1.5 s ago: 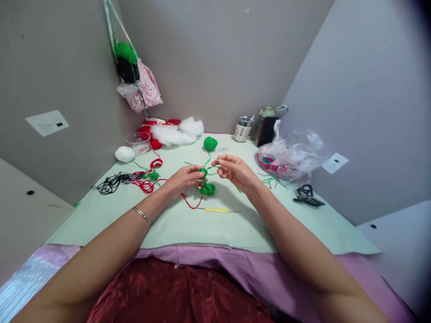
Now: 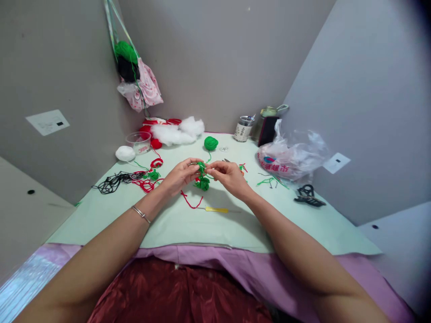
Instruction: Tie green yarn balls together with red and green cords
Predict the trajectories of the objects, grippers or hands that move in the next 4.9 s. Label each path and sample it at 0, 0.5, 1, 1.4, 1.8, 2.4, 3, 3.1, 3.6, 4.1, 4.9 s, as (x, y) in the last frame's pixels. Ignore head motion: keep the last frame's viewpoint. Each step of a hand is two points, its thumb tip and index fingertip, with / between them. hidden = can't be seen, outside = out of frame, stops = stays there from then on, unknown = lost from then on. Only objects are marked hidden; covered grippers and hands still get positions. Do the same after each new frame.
green crocheted ball cluster: (202, 179) (201, 178) (201, 178) (200, 177) (203, 177) (202, 176) (201, 178) (200, 179) (202, 180) (205, 186) (206, 187)
left hand: (202, 166)/(203, 162) (202, 167)/(202, 163) (204, 173)/(200, 166) (201, 167)/(199, 163) (203, 169)/(199, 165) (201, 169)/(198, 164) (205, 171)/(202, 166) (205, 171)/(203, 166) (207, 174)/(207, 170) (209, 174)/(210, 174) (209, 176)/(210, 173)
right hand: (208, 170)/(206, 173) (208, 171)/(206, 174) (206, 171)/(207, 175) (208, 171)/(205, 171) (205, 170)/(208, 173) (206, 170)/(206, 171) (207, 173)/(210, 170) (208, 175)/(210, 169) (210, 170)/(209, 170) (210, 166)/(211, 168) (225, 153)/(229, 157)

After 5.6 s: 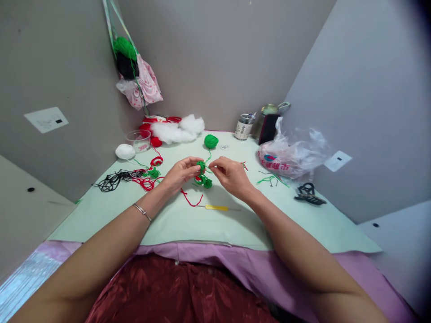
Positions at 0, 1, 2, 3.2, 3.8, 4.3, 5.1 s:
green crocheted ball cluster: (203, 177) (203, 177) (203, 179) (202, 185) (200, 185) (200, 189) (197, 188)
left hand: (203, 167)/(203, 161) (204, 170)/(202, 164) (204, 168)/(201, 164) (207, 171)/(206, 170) (208, 172)/(206, 172) (210, 175)/(209, 175) (206, 171)/(206, 170)
right hand: (213, 168)/(209, 171) (209, 170)/(207, 170) (208, 171)/(206, 170) (209, 168)/(207, 169) (210, 167)/(211, 171) (217, 158)/(221, 161) (211, 169)/(213, 177)

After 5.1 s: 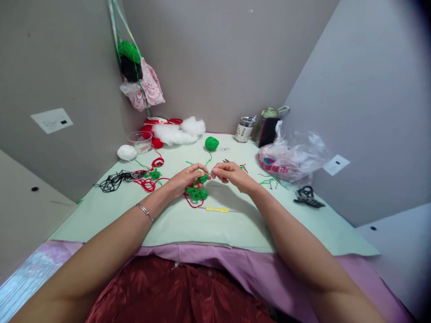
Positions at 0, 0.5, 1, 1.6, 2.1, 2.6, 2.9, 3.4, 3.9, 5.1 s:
orange thread snips: (228, 161) (228, 163) (229, 163) (214, 168) (210, 172) (233, 163) stops
left hand: (207, 173)/(206, 172) (209, 177)/(211, 177) (205, 170)/(210, 169) (203, 174)/(206, 159) (207, 181)/(211, 165) (201, 172)/(202, 163) (191, 155)/(193, 150) (161, 163)/(158, 163) (160, 164)/(153, 163) (180, 148)/(177, 148)
right hand: (212, 171)/(213, 179) (217, 161)/(226, 166) (231, 166)/(230, 166) (216, 166)/(214, 176) (210, 170)/(212, 181) (218, 177)/(218, 179) (214, 184)/(212, 186) (216, 179)/(211, 179) (216, 174)/(211, 173) (211, 168)/(211, 170)

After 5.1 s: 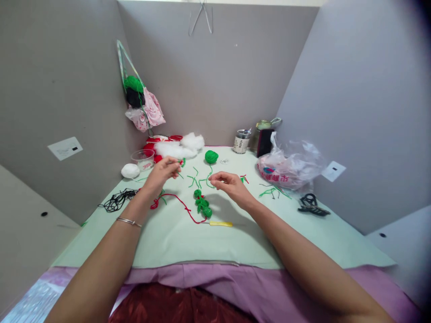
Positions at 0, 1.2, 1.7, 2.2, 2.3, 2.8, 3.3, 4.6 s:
small red and green crocheted piece: (182, 162) (200, 179) hidden hidden hidden hidden hidden hidden
left hand: (182, 165)/(178, 165) (200, 173)/(206, 176) (206, 185)/(214, 180) (204, 186)/(213, 179) (203, 186)/(212, 178) (203, 185)/(213, 177) (202, 186)/(210, 179) (203, 189)/(211, 182)

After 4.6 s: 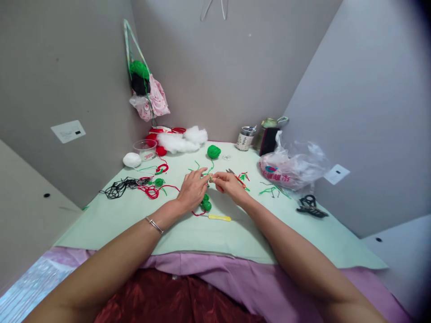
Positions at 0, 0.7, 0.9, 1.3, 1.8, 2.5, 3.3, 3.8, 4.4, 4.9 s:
small red and green crocheted piece: hidden hidden hidden (204, 182) (204, 183) (204, 184) (208, 181) hidden hidden (215, 185)
left hand: (205, 183)/(213, 176) (205, 185)/(212, 181) (205, 185)/(213, 181) (203, 179)/(206, 180) (207, 178)/(206, 180) (201, 178)/(199, 180) (209, 181)/(209, 174) (213, 187)/(212, 179) (213, 188)/(213, 182) (203, 187)/(203, 182)
right hand: (212, 179)/(213, 183) (213, 182)/(213, 185) (212, 182)/(213, 185) (209, 179)/(209, 185) (209, 181)/(207, 185) (212, 180)/(210, 182) (213, 174)/(214, 176) (218, 168)/(219, 171) (220, 166)/(221, 169) (218, 168)/(216, 169)

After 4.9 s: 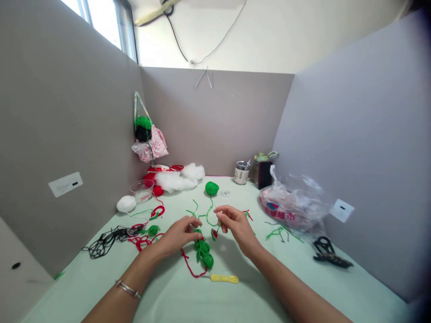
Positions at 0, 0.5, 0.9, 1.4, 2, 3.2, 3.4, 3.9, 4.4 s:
green crocheted ball cluster: (203, 251) (200, 232) (199, 226) (201, 230) (201, 221) (205, 240) (205, 240) (211, 240) (209, 243)
small red and green crocheted piece: (215, 233) (213, 244) (211, 247) (213, 246) (208, 251) (217, 246) (224, 242) (224, 238) (222, 237)
left hand: (202, 235)/(202, 228) (201, 218)/(199, 217) (199, 213)/(194, 214) (200, 214)/(198, 210) (193, 208)/(195, 208) (209, 227)/(210, 229) (208, 224)/(211, 230) (210, 232)/(214, 229) (210, 231)/(215, 228)
right hand: (216, 213)/(215, 212) (210, 221)/(215, 224) (207, 227)/(214, 227) (208, 233)/(205, 226) (204, 233)/(206, 230) (215, 224)/(214, 226) (217, 220)/(217, 220) (218, 217)/(219, 217) (220, 214)/(222, 218)

